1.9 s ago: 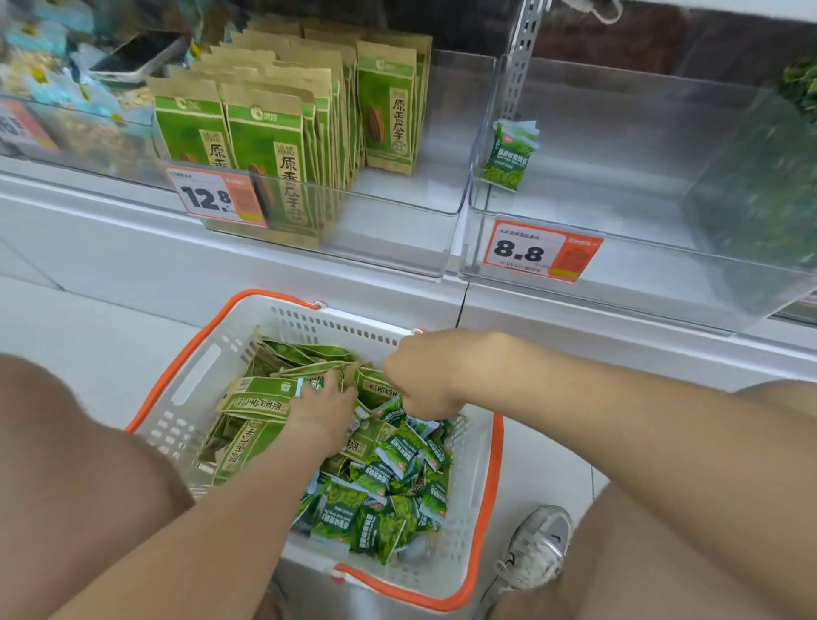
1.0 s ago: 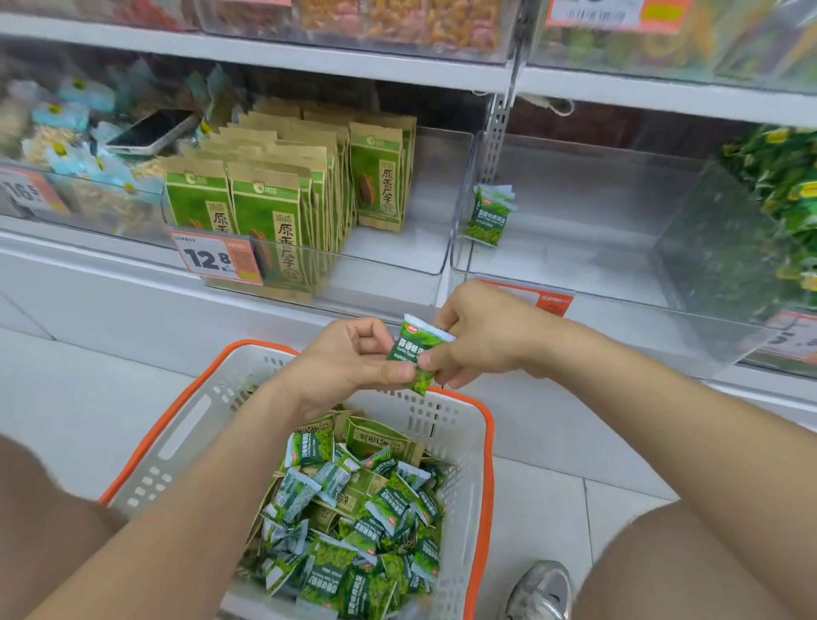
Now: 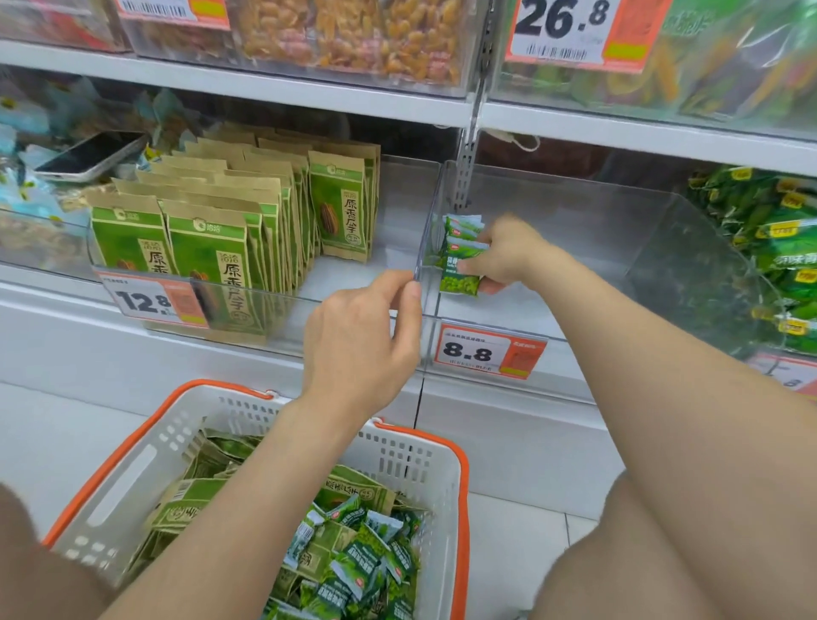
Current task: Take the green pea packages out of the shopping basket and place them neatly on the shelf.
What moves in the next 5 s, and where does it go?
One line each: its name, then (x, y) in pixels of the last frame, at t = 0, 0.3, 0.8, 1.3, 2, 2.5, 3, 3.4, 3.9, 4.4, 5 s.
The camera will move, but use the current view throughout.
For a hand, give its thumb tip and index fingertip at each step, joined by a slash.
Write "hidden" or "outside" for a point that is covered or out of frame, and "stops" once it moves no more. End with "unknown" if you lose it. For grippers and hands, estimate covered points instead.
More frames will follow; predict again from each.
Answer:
small green pea packet: (461, 267) (458, 250) (456, 251) (462, 240) stops
small green pea packet: hidden hidden hidden hidden hidden (383, 448) (459, 302) (463, 255) (459, 269) (457, 267) (447, 271)
left hand: (412, 286)/(412, 282) (432, 280)/(417, 274) (427, 285)/(413, 270) (366, 436)/(349, 448) (301, 544)/(313, 505) (402, 481)/(369, 434) (444, 317)/(419, 307) (444, 253)/(444, 253) (431, 283)/(412, 265) (431, 279)/(415, 258) (290, 475)/(286, 486)
right hand: (456, 267)/(482, 249) (446, 258)/(477, 249) (475, 235)/(491, 241) (388, 408)/(419, 406) (352, 491)/(361, 494) (407, 427)/(419, 448) (422, 320)/(469, 255) (472, 252)/(477, 255) (465, 271)/(489, 260) (477, 270)/(493, 259) (339, 418)/(370, 424)

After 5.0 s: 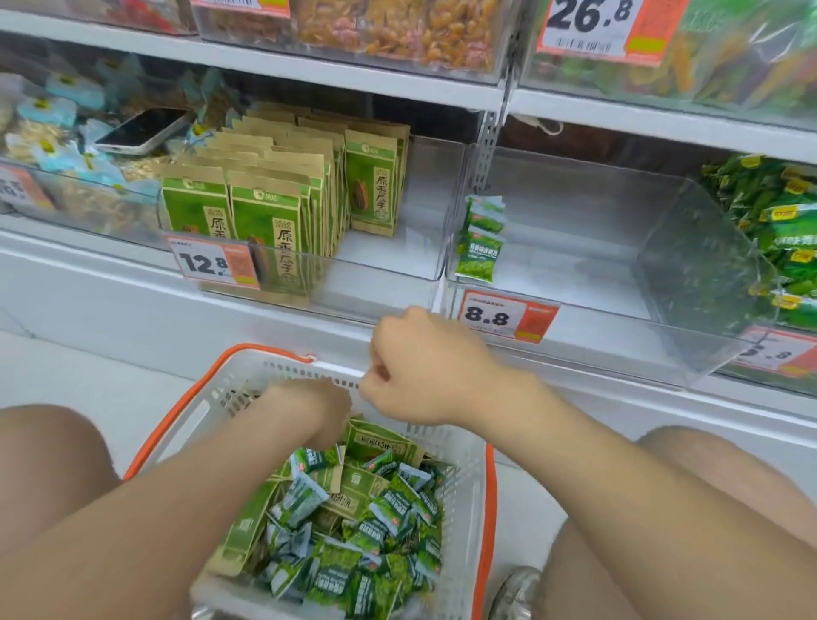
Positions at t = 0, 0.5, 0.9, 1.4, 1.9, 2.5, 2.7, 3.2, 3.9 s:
small green pea packet: hidden hidden hidden (405, 368) (445, 291) (484, 258) (473, 264) (471, 252) (473, 255)
left hand: (321, 425)/(318, 435) (279, 488)/(341, 463) (324, 470)/(339, 448) (409, 345)/(405, 371) (438, 304)/(432, 306) (461, 265)/(442, 236) (459, 263)/(442, 233) (455, 264)/(441, 237) (449, 282)/(438, 262)
right hand: (375, 368)/(403, 372) (363, 415)/(363, 416) (372, 404)/(369, 403) (400, 377)/(423, 357) (451, 291)/(459, 287) (478, 256)/(499, 257) (471, 264)/(487, 259) (465, 261)/(495, 231) (495, 251)/(499, 248)

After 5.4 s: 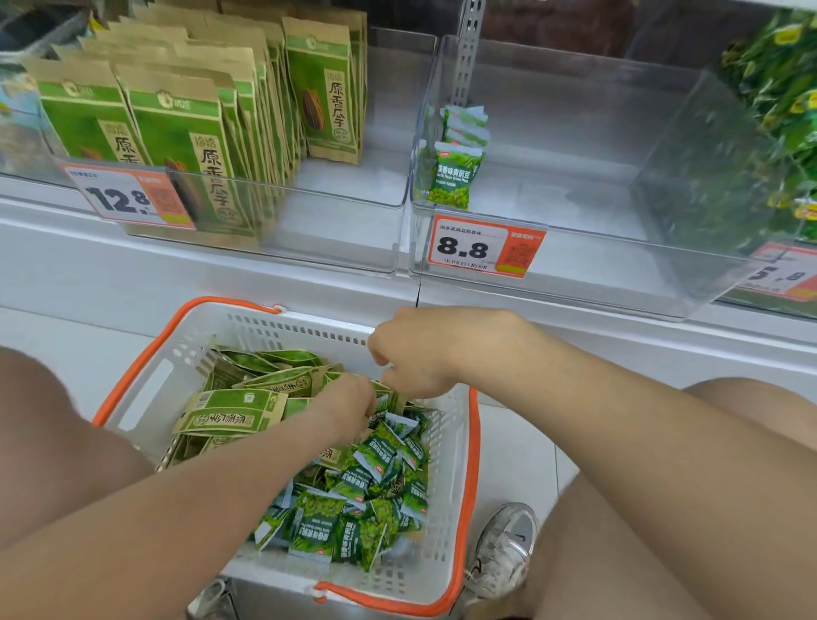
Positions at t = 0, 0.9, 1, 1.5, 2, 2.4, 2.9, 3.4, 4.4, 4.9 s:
small green pea packet: hidden (423, 277) (425, 266) (466, 171) (448, 174) stops
small green pea packet: hidden hidden hidden hidden hidden hidden hidden hidden (404, 375) (440, 291)
left hand: (359, 417)/(364, 412) (394, 239)/(386, 225) (392, 219)/(388, 199) (418, 181)/(408, 152) (422, 185)/(409, 152) (415, 207)/(414, 183) (413, 232)/(404, 230) (379, 408)/(367, 413) (397, 375)/(405, 372) (416, 253)/(411, 290)
right hand: (391, 367)/(391, 363) (419, 289)/(429, 262) (423, 275)/(431, 253) (469, 185)/(499, 171) (444, 199)/(479, 172) (461, 182)/(490, 163) (492, 156)/(493, 164) (412, 379)/(422, 376) (449, 354)/(428, 357) (431, 309)/(448, 292)

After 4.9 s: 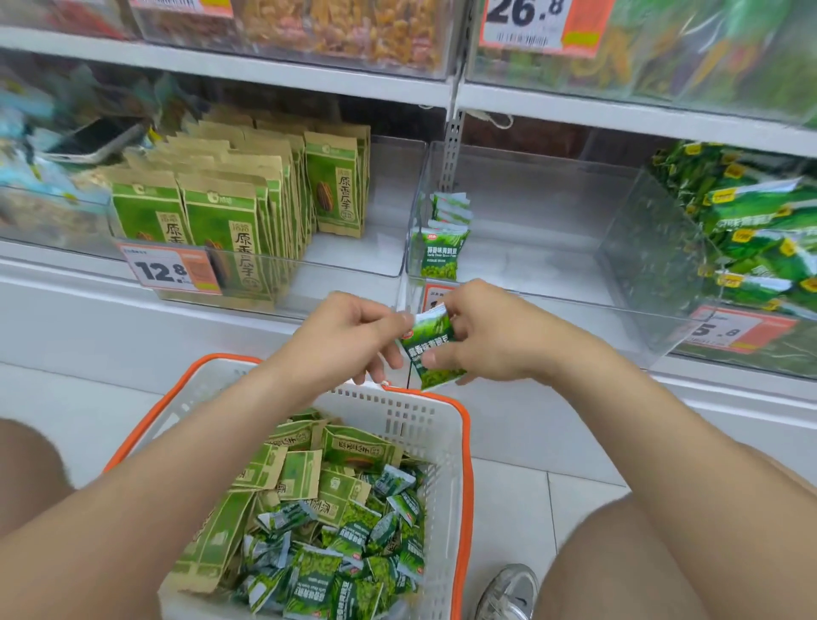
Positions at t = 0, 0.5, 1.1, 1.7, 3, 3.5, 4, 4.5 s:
small green pea packet: (431, 346) (472, 235) (439, 259) stops
small green pea packet: hidden hidden hidden hidden hidden hidden (429, 439) (439, 331)
left hand: (411, 315)/(407, 346) (394, 258)/(393, 264) (416, 240)/(407, 215) (412, 240)/(409, 217) (353, 496)/(403, 463) (364, 483)/(383, 484) (416, 422)/(423, 417) (409, 289)/(419, 308)
right hand: (424, 362)/(438, 348) (461, 244)/(460, 240) (423, 271)/(471, 235) (431, 269)/(451, 233) (411, 441)/(427, 437) (410, 432)/(410, 424) (437, 396)/(459, 397) (452, 341)/(432, 313)

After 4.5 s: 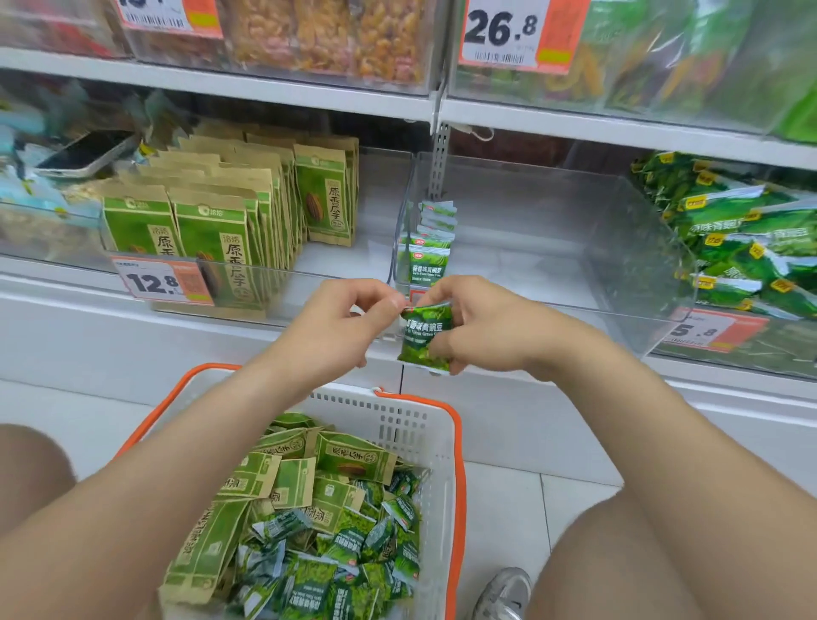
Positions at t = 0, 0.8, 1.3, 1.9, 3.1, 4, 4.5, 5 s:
small green pea packet: (428, 336) (466, 230) (426, 269) hidden (428, 275) hidden hidden hidden
small green pea packet: hidden hidden hidden hidden (407, 455) (452, 246) (433, 278) (427, 271)
left hand: (397, 296)/(407, 314) (378, 260)/(386, 247) (381, 274)/(390, 254) (407, 358)/(386, 368) (398, 431)/(407, 429) (381, 275)/(383, 277) (402, 285)/(391, 253) (386, 292)/(381, 281)
right hand: (440, 346)/(420, 319) (462, 234)/(460, 232) (429, 280)/(438, 260) (413, 281)/(419, 289) (432, 409)/(445, 407) (449, 248)/(448, 240) (444, 290)/(445, 273) (429, 267)/(457, 254)

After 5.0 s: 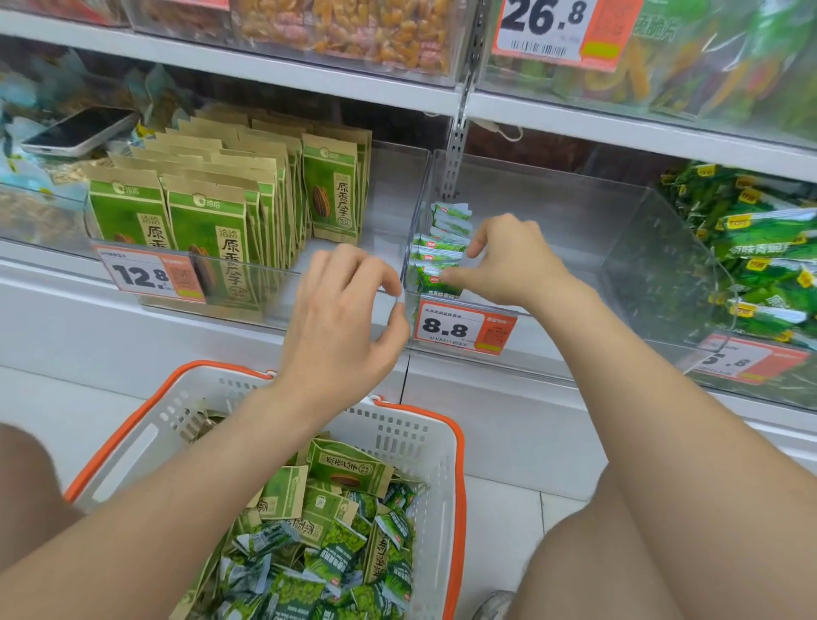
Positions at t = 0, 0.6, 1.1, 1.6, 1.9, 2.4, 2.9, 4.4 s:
small green pea packet: hidden hidden hidden (351, 409) (364, 362) (396, 322) (449, 271) (440, 286)
left hand: (395, 303)/(390, 291) (305, 525)/(294, 517) (267, 527)/(298, 496) (339, 388)/(329, 392) (342, 328)/(339, 341) (356, 290)/(373, 310) (403, 306)/(410, 292) (300, 606)/(317, 567)
right hand: (441, 276)/(472, 263) (361, 468)/(362, 466) (364, 492)/(359, 478) (337, 443)/(388, 422) (363, 391)/(375, 393) (390, 334)/(419, 334) (453, 290)/(467, 287) (396, 498)/(409, 508)

